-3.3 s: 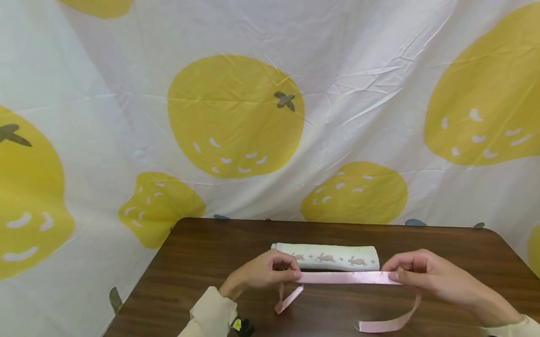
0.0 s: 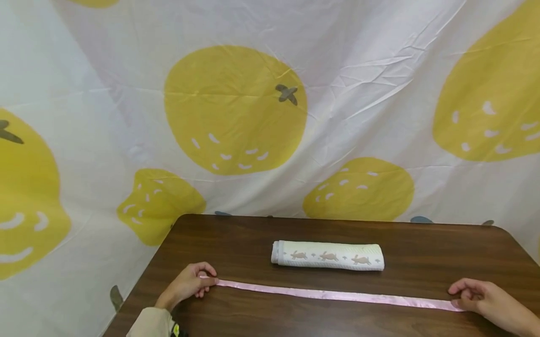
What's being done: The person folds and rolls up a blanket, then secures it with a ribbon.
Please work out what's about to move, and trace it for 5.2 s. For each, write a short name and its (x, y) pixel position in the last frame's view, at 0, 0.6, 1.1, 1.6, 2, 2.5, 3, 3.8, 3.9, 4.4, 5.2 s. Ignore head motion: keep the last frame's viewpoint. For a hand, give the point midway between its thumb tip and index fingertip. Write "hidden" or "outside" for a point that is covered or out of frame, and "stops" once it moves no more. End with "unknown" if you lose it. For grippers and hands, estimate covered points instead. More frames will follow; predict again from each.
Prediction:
left hand: (224, 272) (223, 271) (217, 262) (253, 240) (281, 242) (306, 247) (308, 246) (305, 245) (304, 245) (304, 245) (296, 235)
right hand: (444, 290) (445, 290) (437, 281) (397, 266) (374, 256) (356, 254) (353, 252) (350, 248) (351, 247) (354, 244) (349, 250)

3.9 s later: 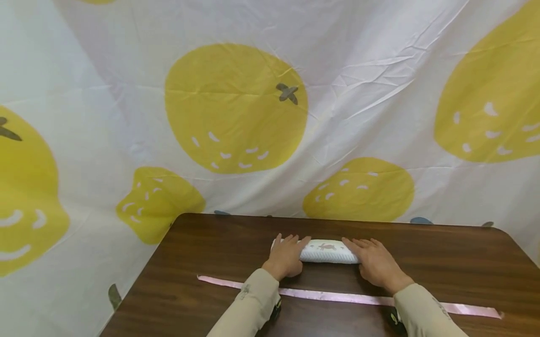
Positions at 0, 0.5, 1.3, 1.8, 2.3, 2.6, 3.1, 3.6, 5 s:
rolled white blanket with bunny pattern: (327, 251) (327, 251) (324, 250) (321, 255) (322, 268) (325, 274) (334, 279) (339, 287) (333, 291)
left hand: (304, 245) (303, 245) (295, 235) (295, 233) (304, 235) (313, 238) (327, 244) (336, 248) (333, 258)
right hand: (351, 247) (353, 245) (349, 251) (344, 265) (335, 286) (335, 302) (335, 322) (332, 326) (318, 329)

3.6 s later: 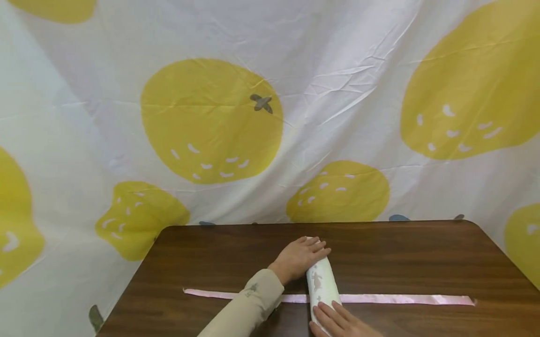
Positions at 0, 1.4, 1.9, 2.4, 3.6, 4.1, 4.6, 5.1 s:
rolled white blanket with bunny pattern: (324, 287) (311, 287) (310, 290) (308, 292) (292, 287) stops
left hand: (320, 249) (317, 259) (318, 261) (315, 258) (231, 269) (222, 279) stops
right hand: (314, 325) (303, 330) (306, 334) (306, 332) (395, 290) (418, 286) (423, 291) (424, 291)

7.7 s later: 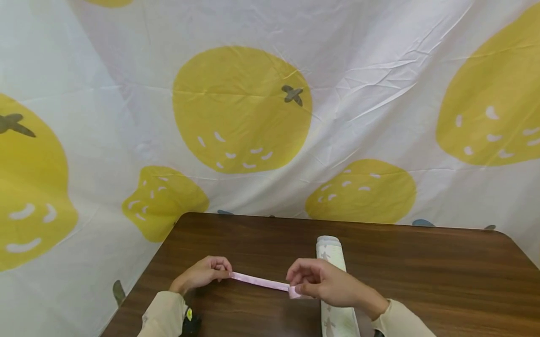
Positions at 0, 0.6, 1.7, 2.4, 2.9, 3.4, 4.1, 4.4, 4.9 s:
pink satin ribbon: (283, 286) (339, 292) (340, 292) (344, 291) (346, 291) (307, 309) (330, 292) (335, 292) (335, 292)
left hand: (237, 269) (237, 269) (235, 267) (237, 257) (243, 258) (261, 266) (298, 277) (309, 283) (315, 292)
right hand: (294, 279) (280, 304) (277, 303) (271, 269) (274, 274) (291, 278) (341, 284) (364, 287) (386, 286)

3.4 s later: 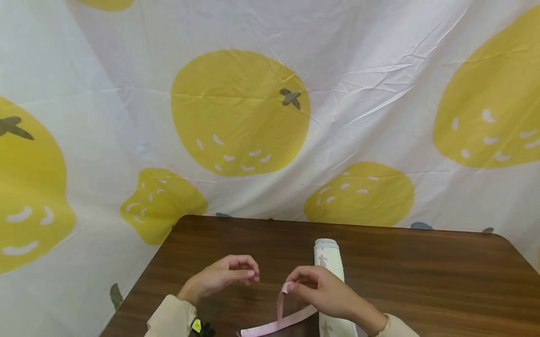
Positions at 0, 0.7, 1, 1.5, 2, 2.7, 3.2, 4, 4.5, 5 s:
pink satin ribbon: (305, 312) (329, 295) (334, 295) (334, 295) stops
left hand: (259, 269) (297, 280) (307, 286) (313, 295) (312, 297) (307, 295) (308, 297) (317, 289) stops
right hand: (289, 281) (339, 287) (363, 290) (384, 289) (383, 298) (389, 309) (388, 310) (345, 287) (338, 291) (338, 294)

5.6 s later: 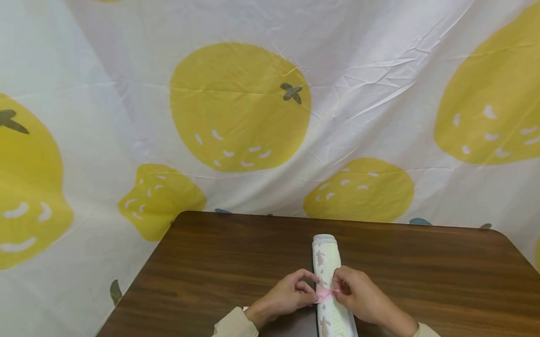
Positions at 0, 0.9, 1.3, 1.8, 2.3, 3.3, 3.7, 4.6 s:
right hand: (336, 285) (331, 289) (334, 289) (333, 285) (333, 285) (331, 273) (334, 276) (341, 277)

